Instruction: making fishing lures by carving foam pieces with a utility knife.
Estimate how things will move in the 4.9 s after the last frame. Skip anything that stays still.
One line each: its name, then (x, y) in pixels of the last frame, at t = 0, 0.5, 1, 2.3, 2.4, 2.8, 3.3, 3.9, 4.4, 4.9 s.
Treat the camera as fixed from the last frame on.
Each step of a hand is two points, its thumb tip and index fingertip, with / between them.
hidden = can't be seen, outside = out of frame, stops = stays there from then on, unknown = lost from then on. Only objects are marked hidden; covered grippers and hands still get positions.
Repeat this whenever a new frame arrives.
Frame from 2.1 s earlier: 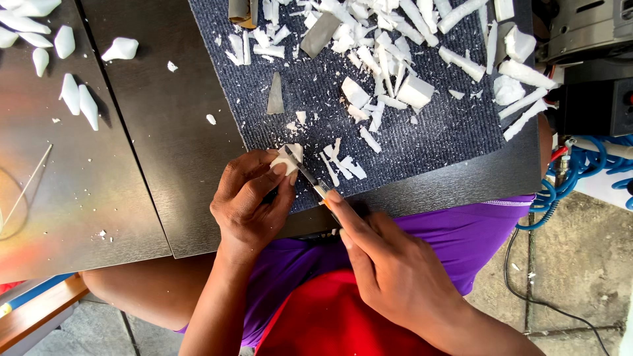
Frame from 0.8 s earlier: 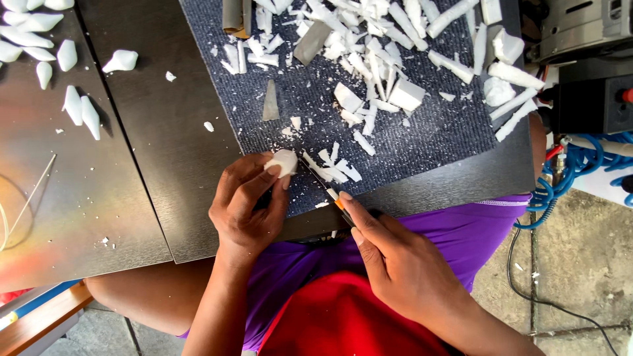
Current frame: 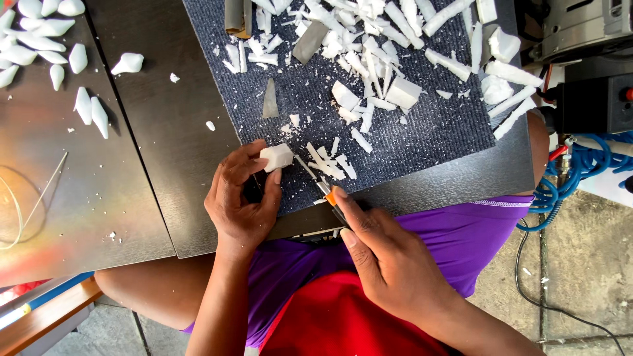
orange and black utility knife: (330, 197) (312, 198) (319, 193) (328, 202) (328, 202) (328, 202) (330, 198) (311, 201) (306, 201) (306, 204)
small white foam block: (277, 157) (272, 157) (272, 156) (246, 176) (247, 179) (243, 175) (247, 170) (269, 155) stops
left hand: (276, 168)/(262, 165) (278, 171)/(255, 154) (278, 169)/(256, 149) (261, 186)/(239, 168) (264, 189)/(237, 170) (257, 187)/(231, 164) (255, 178)/(241, 166) (274, 170)/(257, 146) (271, 169)/(257, 156) (274, 169)/(258, 154)
right hand: (347, 240)/(338, 192) (332, 236)/(318, 191) (337, 230)/(330, 186) (343, 238)/(342, 191) (343, 239)/(341, 193) (342, 239)/(340, 192) (344, 237)/(344, 189) (325, 240)/(323, 192) (323, 240)/(316, 193) (321, 246)/(311, 199)

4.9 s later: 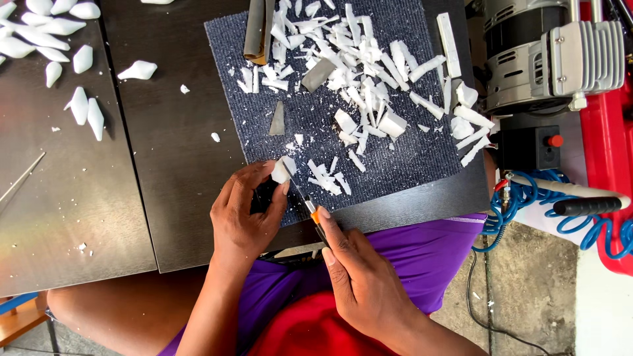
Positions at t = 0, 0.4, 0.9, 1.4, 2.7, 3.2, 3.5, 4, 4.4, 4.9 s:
orange and black utility knife: (315, 216) (313, 216) (305, 205) (307, 207) (306, 192) (316, 209) (321, 212) (311, 195) (338, 198) (338, 198)
right hand: (328, 255)/(321, 210) (326, 255)/(320, 209) (319, 243)/(310, 199) (319, 246)/(312, 202) (322, 240)/(311, 189) (334, 252)/(323, 203) (339, 252)/(328, 207) (329, 241)/(317, 190) (348, 234)/(341, 188) (355, 231)/(344, 190)

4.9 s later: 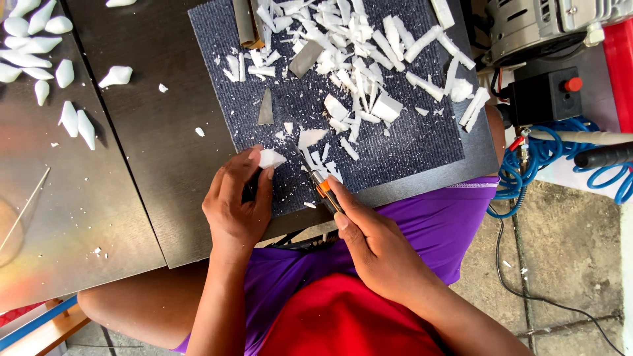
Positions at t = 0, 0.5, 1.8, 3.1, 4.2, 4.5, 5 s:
orange and black utility knife: (323, 187) (307, 197) (299, 197) (296, 174) (326, 189) (324, 190) (306, 199)
right hand: (341, 221)/(331, 179) (323, 237)/(311, 190) (319, 238)/(303, 192) (312, 211)/(300, 166) (344, 223)/(329, 181) (342, 225)/(326, 183) (330, 238)/(311, 194)

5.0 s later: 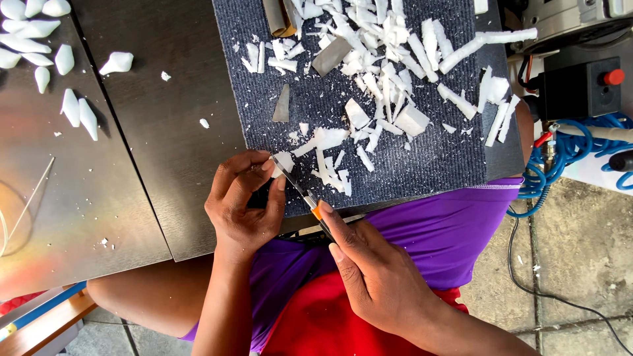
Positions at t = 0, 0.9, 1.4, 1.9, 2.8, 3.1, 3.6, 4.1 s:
orange and black utility knife: (316, 211) (314, 214) (312, 214) (310, 210) (306, 203) (302, 188) (306, 193) (314, 202)
right hand: (337, 254)/(323, 206) (335, 256)/(321, 210) (333, 255)/(319, 211) (330, 254)/(316, 206) (329, 249)/(312, 199) (319, 233)/(307, 183) (323, 237)/(310, 187) (330, 246)/(318, 192)

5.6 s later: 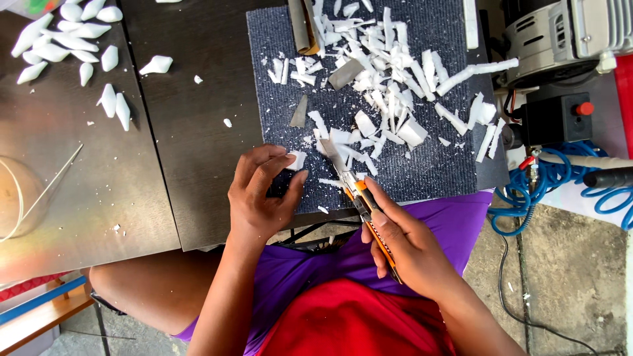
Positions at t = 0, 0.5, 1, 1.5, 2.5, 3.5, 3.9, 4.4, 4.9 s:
orange and black utility knife: (356, 191) (343, 195) (327, 201) (328, 208) (318, 188) (317, 189) (315, 181) (320, 193) (318, 191)
right hand: (377, 218)/(366, 177) (360, 232)/(354, 189) (342, 237)/(334, 193) (343, 244)/(335, 199) (336, 222)/(321, 179) (330, 224)/(323, 180) (329, 216)/(319, 174) (331, 227)/(323, 183) (327, 226)/(323, 182)

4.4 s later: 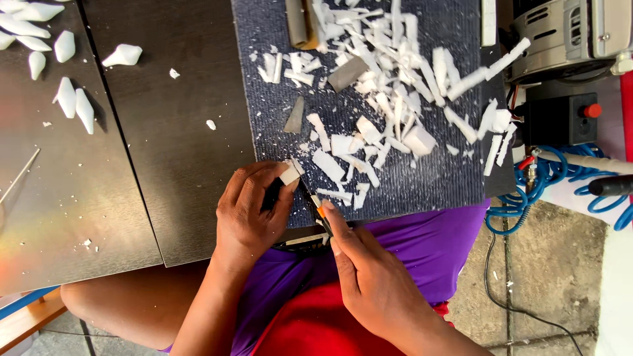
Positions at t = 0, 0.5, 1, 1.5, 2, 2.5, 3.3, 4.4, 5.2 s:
orange and black utility knife: (321, 211) (319, 206) (328, 223) (351, 212) (341, 217) (326, 229) (314, 237) (312, 245) (305, 228)
small white foam block: (290, 174) (292, 172) (288, 169) (287, 176) (262, 174) (277, 189) (281, 187) stops
left hand: (290, 180)/(282, 168) (294, 181)/(287, 167) (290, 178)/(282, 163) (279, 184)/(281, 165) (254, 182)/(258, 148) (278, 197)/(272, 186) (283, 199)/(272, 187) (280, 198)/(270, 195) (280, 199)/(270, 198)
right hand: (334, 249)/(325, 200) (329, 244)/(324, 196) (338, 260)/(332, 215) (368, 246)/(353, 214) (356, 251)/(348, 209) (338, 267)/(333, 216) (328, 271)/(320, 226) (323, 279)/(317, 232) (317, 261)/(311, 212)

